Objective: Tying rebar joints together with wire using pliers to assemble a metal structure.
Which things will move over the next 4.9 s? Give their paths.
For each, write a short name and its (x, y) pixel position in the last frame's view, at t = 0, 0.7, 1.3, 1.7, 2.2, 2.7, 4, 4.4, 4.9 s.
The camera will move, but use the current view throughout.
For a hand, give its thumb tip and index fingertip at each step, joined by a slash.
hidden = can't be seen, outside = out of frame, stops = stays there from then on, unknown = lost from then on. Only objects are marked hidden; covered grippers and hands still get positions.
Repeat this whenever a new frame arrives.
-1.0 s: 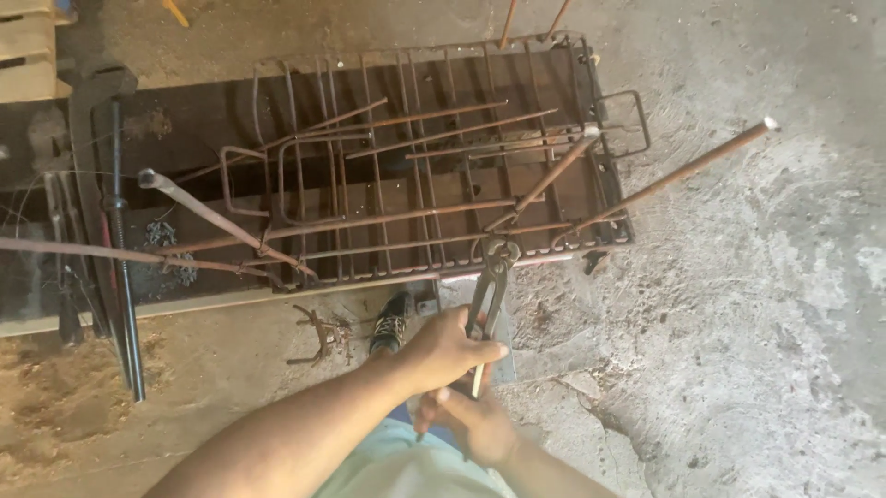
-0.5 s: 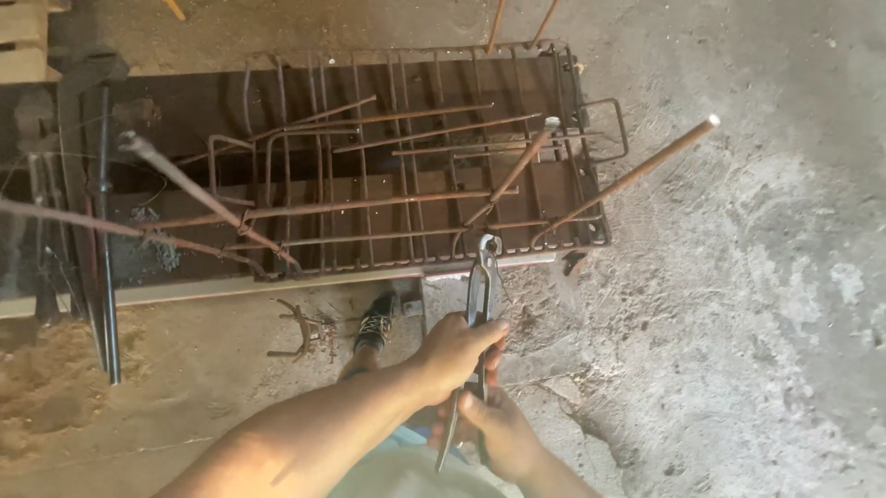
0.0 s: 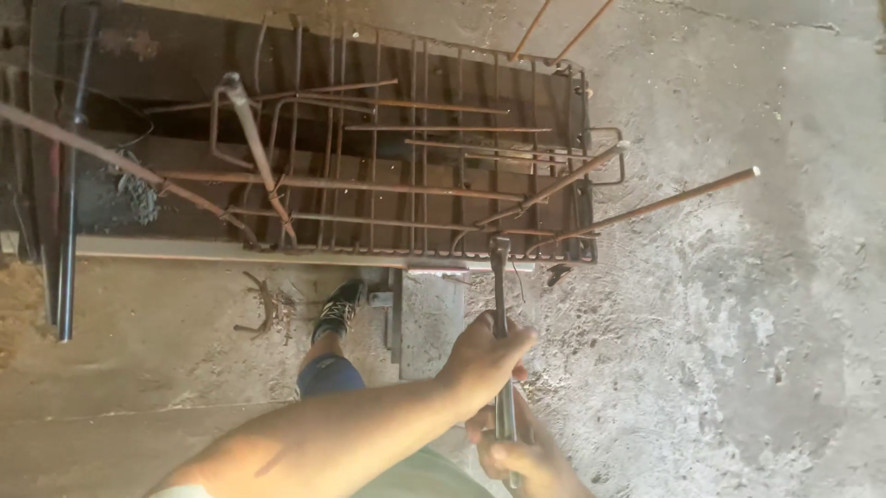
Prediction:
long steel pincer pliers: (503, 346) (506, 325) (500, 337) (506, 337) (507, 331) (505, 332) (501, 325) (497, 326) (517, 361)
short piece of thin tie wire: (519, 279) hidden hidden hidden hidden hidden hidden hidden (495, 273)
left hand: (530, 332)/(521, 341) (538, 335)/(533, 352) (505, 324)/(508, 337) (507, 329)/(516, 336) (503, 320)/(520, 331) (505, 321)/(520, 334) (486, 290)/(501, 295) (488, 295)/(497, 301) (486, 292)/(497, 292)
right hand: (489, 444)/(467, 411) (505, 435)/(482, 401) (505, 439)/(485, 394) (510, 413)/(490, 392) (505, 419)/(488, 392) (510, 421)/(491, 392) (490, 416)/(478, 425) (469, 404)/(465, 419) (504, 432)/(491, 415)

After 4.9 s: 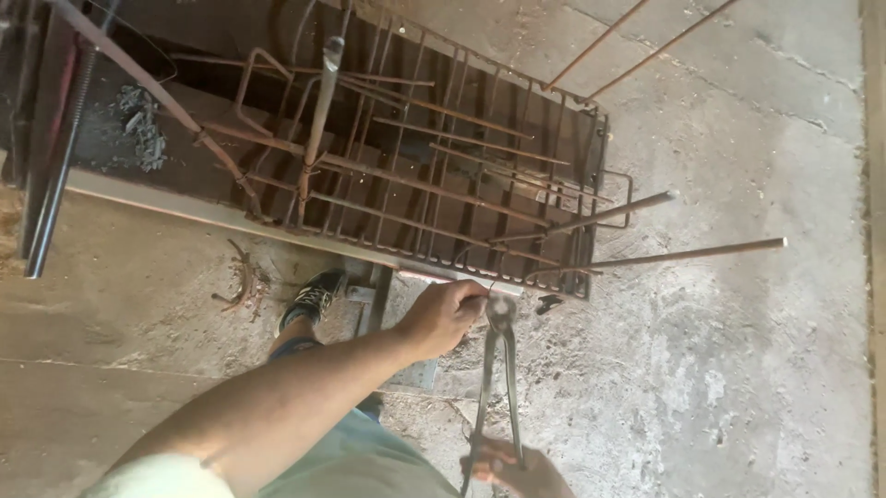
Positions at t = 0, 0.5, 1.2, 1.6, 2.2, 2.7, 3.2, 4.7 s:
long steel pincer pliers: (498, 379) (515, 427) (504, 415) (494, 380) (474, 359) (473, 349) (460, 359) (435, 327)
short piece of thin tie wire: (491, 288) (464, 285) (465, 284) (462, 280) (462, 282) hidden hidden hidden
left hand: (483, 305)/(492, 307) (452, 273)/(451, 287) (455, 282)/(463, 274) (459, 287)/(461, 270) (478, 369)/(490, 340) (479, 356)/(487, 332) (474, 350)/(472, 346) (474, 303)/(452, 306)
right hand: (475, 448)/(462, 427) outside/(496, 482) (466, 497)/(452, 477) (459, 458)/(474, 405) (453, 408)/(471, 368) (451, 394)/(466, 360) (426, 409)/(419, 421) (385, 379)/(372, 356)

